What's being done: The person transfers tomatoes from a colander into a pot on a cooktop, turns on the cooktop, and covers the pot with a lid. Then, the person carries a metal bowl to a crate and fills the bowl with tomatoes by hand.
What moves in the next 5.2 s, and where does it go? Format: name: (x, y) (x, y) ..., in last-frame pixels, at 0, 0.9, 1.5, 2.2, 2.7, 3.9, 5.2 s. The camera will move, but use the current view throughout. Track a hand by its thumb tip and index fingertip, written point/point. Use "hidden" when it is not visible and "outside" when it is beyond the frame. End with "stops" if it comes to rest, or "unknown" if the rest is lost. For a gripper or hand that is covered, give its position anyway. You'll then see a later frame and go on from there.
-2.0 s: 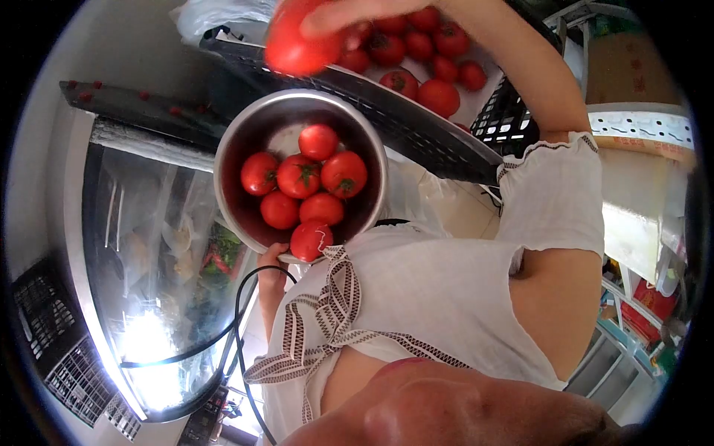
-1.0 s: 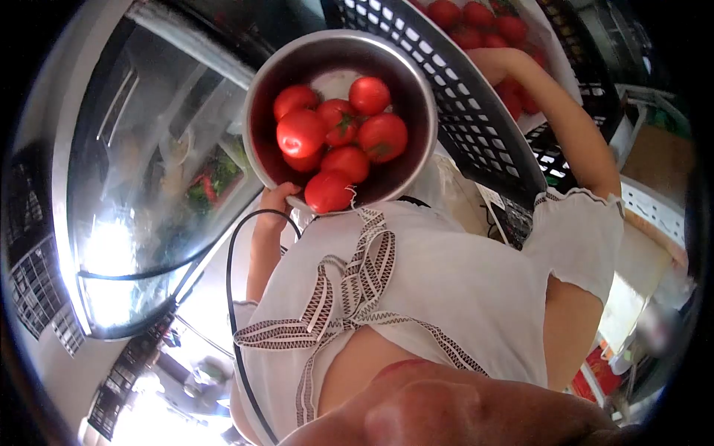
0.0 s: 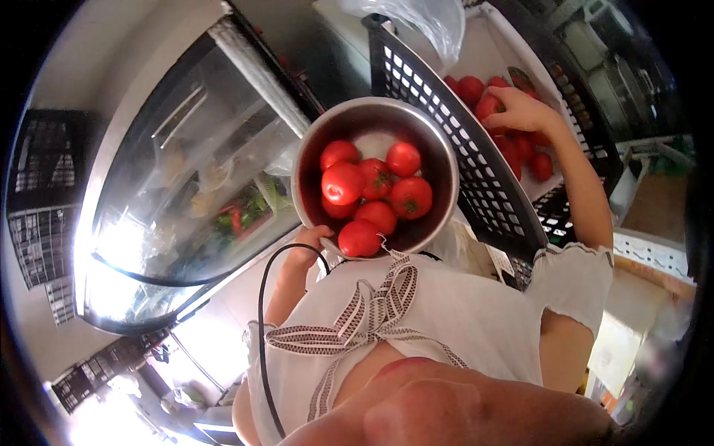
steel bowl: (375, 178) (362, 188) (297, 234) (265, 380) (269, 399) stops
red tomato: (343, 183) (337, 189) (282, 249) hidden hidden hidden hidden
small red tomato: (489, 109) (410, 174) (298, 196) (239, 376) hidden hidden hidden
bunch of red tomatoes: (374, 195) (364, 200) (302, 238) (265, 378) (269, 397) stops
left hand: (328, 229)/(332, 222) (325, 237)/(326, 229) (310, 280)/(310, 277) (293, 380)/(288, 377) (286, 388)/(280, 381) stops
right hand: (487, 122)/(487, 100) (379, 127)/(356, 102) (303, 105)/(282, 101) (354, 76)/(346, 68) (398, 108)/(392, 99) (405, 187)/(406, 182) (405, 187)/(405, 189)

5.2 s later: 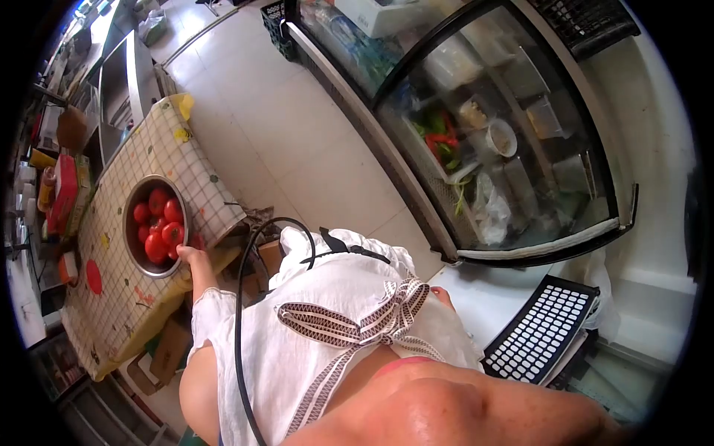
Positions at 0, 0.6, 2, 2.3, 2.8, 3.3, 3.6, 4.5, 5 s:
steel bowl: (156, 225) (156, 226) (365, 173) (532, 220) (596, 341) (570, 342) (575, 363) (598, 333) (611, 313)
bunch of red tomatoes: (158, 224) (159, 225) (338, 158) (499, 176) (589, 308) (553, 315) (557, 327) (541, 355) (547, 355)
left hand: (178, 242)/(183, 232) (179, 242)/(185, 231) (311, 191)/(310, 191) (500, 194)/(503, 189) (630, 318)/(628, 311) (605, 325)/(605, 320) (607, 348)/(609, 347) (598, 389)/(598, 396) (656, 292)/(659, 287)
right hand: (429, 291)/(426, 291) (427, 291)/(425, 290) (445, 273)/(444, 267) (528, 338)/(547, 333) (557, 411)/(565, 411) (554, 393)/(568, 390) (562, 388)/(573, 386) (569, 392)/(567, 396) (567, 389)/(567, 391)

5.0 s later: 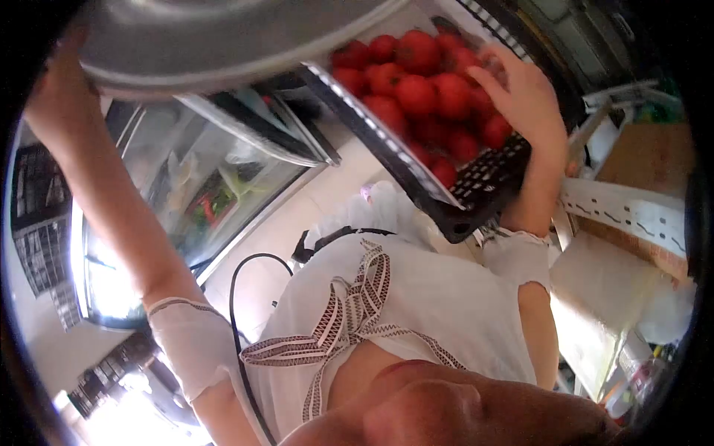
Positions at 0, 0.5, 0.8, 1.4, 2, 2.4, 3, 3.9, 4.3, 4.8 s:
steel bowl: (229, 39) (170, 326) (249, 411) (282, 415) hidden hidden hidden hidden hidden hidden
black plastic tomato crate: (435, 106) (435, 106) (435, 106) (435, 106) (397, 66) (397, 67) (401, 66) (377, 83) (339, 47) outside
bunch of red tomatoes: (424, 89) (424, 89) (424, 89) (424, 89) (424, 89) (424, 89) (409, 67) (400, 80) (364, 37) hidden
right hand: (475, 69)/(485, 60) (436, 36)/(449, 12) (232, 212)/(210, 189) (360, 159)/(376, 124) (539, 141)/(556, 129) (543, 156)/(551, 142) (506, 159)/(513, 149) (506, 135)/(513, 128) (506, 80)/(516, 67) unknown

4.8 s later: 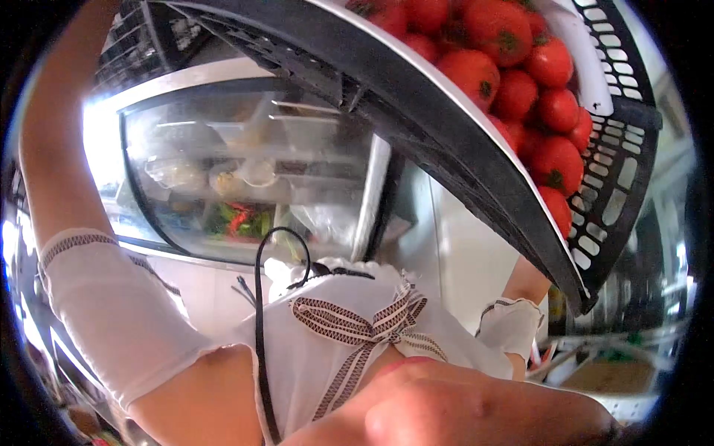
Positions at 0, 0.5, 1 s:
black plastic tomato crate: (457, 111) (413, 83) (450, 113)
left hand: (233, 134)/(236, 104) (130, 114)/(117, 73) (114, 63)/(103, 23)
right hand: (571, 145)/(578, 138) (594, 111)/(598, 104) (579, 186)/(604, 171)

